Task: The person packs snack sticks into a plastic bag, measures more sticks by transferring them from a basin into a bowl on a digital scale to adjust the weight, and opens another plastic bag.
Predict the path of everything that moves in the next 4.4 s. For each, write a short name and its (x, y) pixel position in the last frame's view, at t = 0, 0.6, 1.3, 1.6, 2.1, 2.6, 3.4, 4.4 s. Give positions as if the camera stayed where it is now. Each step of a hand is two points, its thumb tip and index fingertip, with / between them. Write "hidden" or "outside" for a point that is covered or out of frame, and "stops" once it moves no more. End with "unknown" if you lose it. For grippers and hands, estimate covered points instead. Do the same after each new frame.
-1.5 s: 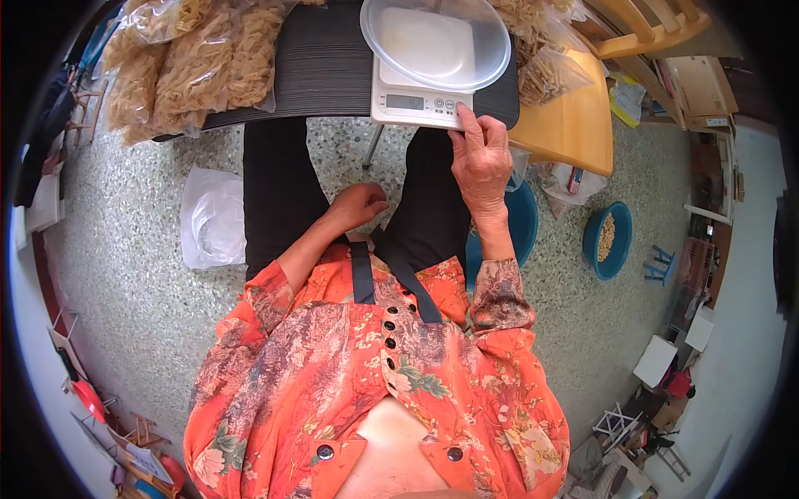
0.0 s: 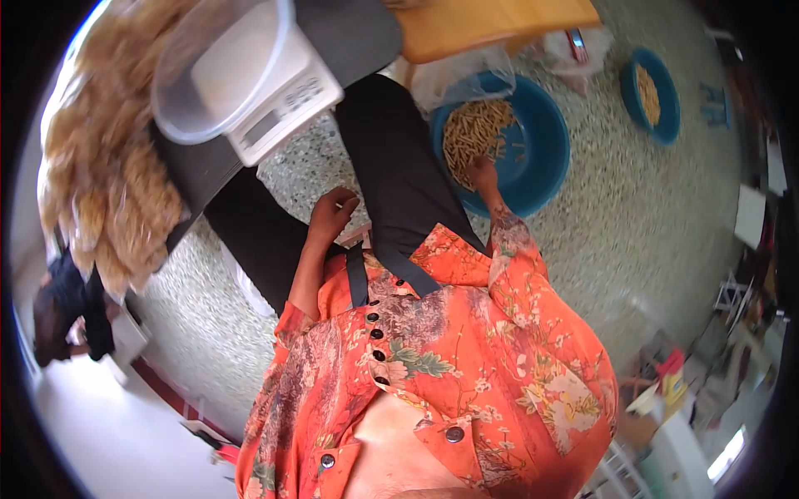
left hand: (356, 202)/(355, 200) (343, 218)/(342, 216) (347, 235)/(342, 220) (345, 237)/(340, 223) (344, 231)/(339, 221) (341, 232)/(337, 223) (338, 234)/(335, 225) (335, 227)/(330, 222)
right hand: (465, 164)/(475, 156) (487, 134)/(502, 129) (487, 104)/(506, 103) (468, 108)/(486, 98) (458, 135)/(469, 123) (444, 135)/(464, 112) (442, 140)/(456, 121) (453, 140)/(457, 133)

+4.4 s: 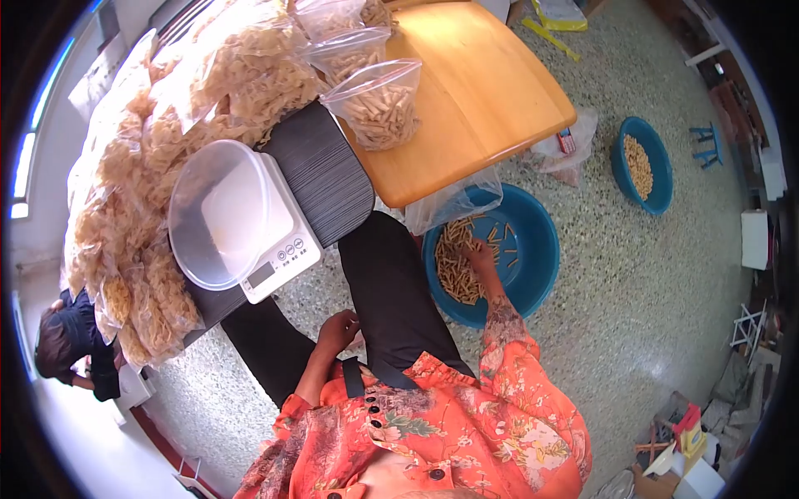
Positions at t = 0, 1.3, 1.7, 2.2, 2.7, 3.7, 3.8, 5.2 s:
handful of tan snack sticks: (471, 251) (500, 251) (513, 257) (465, 191) (248, 169) (243, 200) stops
left hand: (360, 323)/(355, 319) (360, 302)/(356, 298) (365, 292)/(361, 287) (365, 289)/(360, 284) (366, 292)/(361, 286) (314, 259)/(309, 247) (312, 256)/(306, 244) (290, 274)/(276, 269)
right hand: (461, 249)/(465, 241) (498, 240)/(502, 232) (511, 242)/(515, 236) (457, 171)/(457, 159) (238, 130)/(239, 138) (225, 192)/(222, 166) (218, 188)/(218, 165) (483, 244)/(478, 245)

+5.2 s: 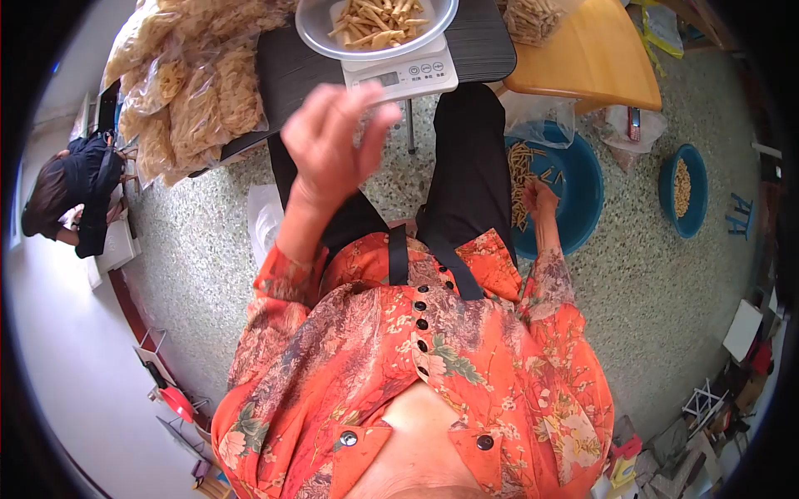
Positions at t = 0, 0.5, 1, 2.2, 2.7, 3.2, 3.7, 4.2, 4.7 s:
handful of tan snack sticks: hidden hidden hidden (522, 185) (517, 190) (537, 203) (556, 197) (569, 193) (580, 192)
left hand: (393, 104)/(379, 87) (412, 177)/(413, 171) (416, 181)/(416, 180) (399, 196)/(402, 190) (397, 199)/(400, 193) (395, 198)/(399, 190) (403, 186)/(403, 182) (406, 179)/(403, 172) (408, 186)/(404, 178)
right hand: (539, 180)/(533, 179) (541, 206)/(541, 206) (550, 195)/(555, 200) (509, 186)/(531, 185) (510, 186)/(522, 184) (535, 197)/(540, 193) (565, 189)/(570, 184) (575, 185)/(579, 179) (590, 186)/(595, 176)

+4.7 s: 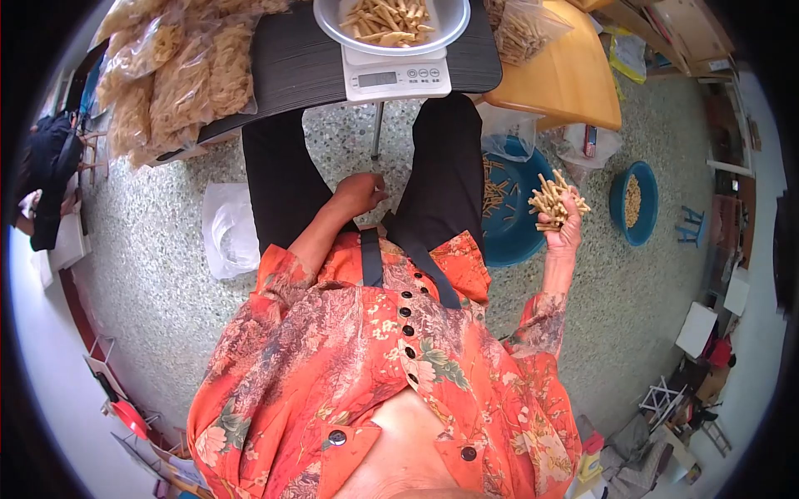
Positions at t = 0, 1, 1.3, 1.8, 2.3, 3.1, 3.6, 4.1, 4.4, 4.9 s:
handful of tan snack sticks: (556, 201) outside outside outside (396, 9) hidden hidden hidden hidden hidden
left hand: (384, 198)/(380, 190) (394, 203)/(387, 192) (397, 204)/(392, 192) (398, 205)/(390, 196) (398, 206)/(390, 196) (395, 207)/(387, 197) (382, 213)/(376, 203) (381, 216)/(376, 203) (380, 221)/(375, 209) (379, 226)/(376, 212)
right hand: (566, 194)/(569, 186) outside outside outside outside (382, 176)/(406, 176) (505, 141)/(473, 161) (497, 221)/(494, 220) (483, 217)/(488, 213) (480, 193)/(489, 184)

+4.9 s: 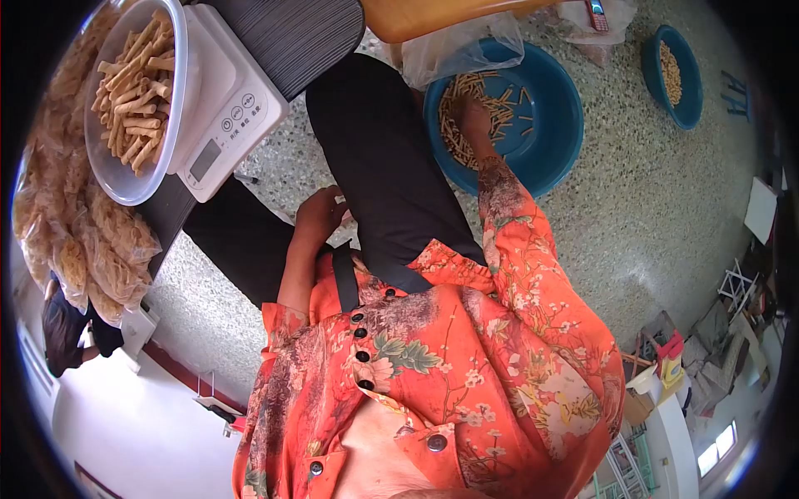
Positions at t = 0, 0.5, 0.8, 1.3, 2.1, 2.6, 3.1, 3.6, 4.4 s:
small bunch of tan snack sticks: hidden hidden (454, 111) (472, 118) (500, 79) (216, 52) (156, 130) hidden hidden
left hand: (347, 207)/(339, 193) (345, 208)/(337, 195) (344, 209)/(337, 196) (343, 209)/(335, 196) (343, 191)/(335, 179) (351, 180)/(342, 172) (356, 177)/(346, 168) (360, 179)/(351, 168) (362, 181)/(352, 172)
right hand: (454, 110)/(460, 95) (452, 117)/(459, 109) (447, 114)/(455, 104) (471, 119)/(475, 122) (510, 81)/(512, 75) (210, 27)/(220, 16) (133, 125)/(134, 114) (141, 98)/(139, 89) (165, 154)/(177, 132)

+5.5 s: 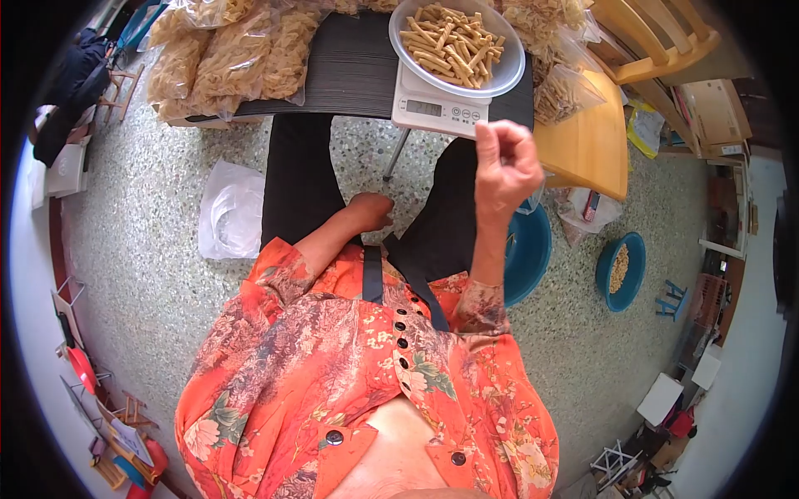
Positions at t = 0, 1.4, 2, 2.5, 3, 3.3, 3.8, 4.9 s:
a few tan snack sticks: hidden (516, 136) (511, 154) (503, 154) hidden hidden hidden (415, 197)
right hand: (479, 124)/(490, 135) (542, 150)/(524, 134) (532, 153)/(521, 145) (523, 153)/(513, 146) (557, 137)/(541, 139) (506, 65)/(510, 72) (483, 53)/(501, 69) (420, 169)/(409, 171)

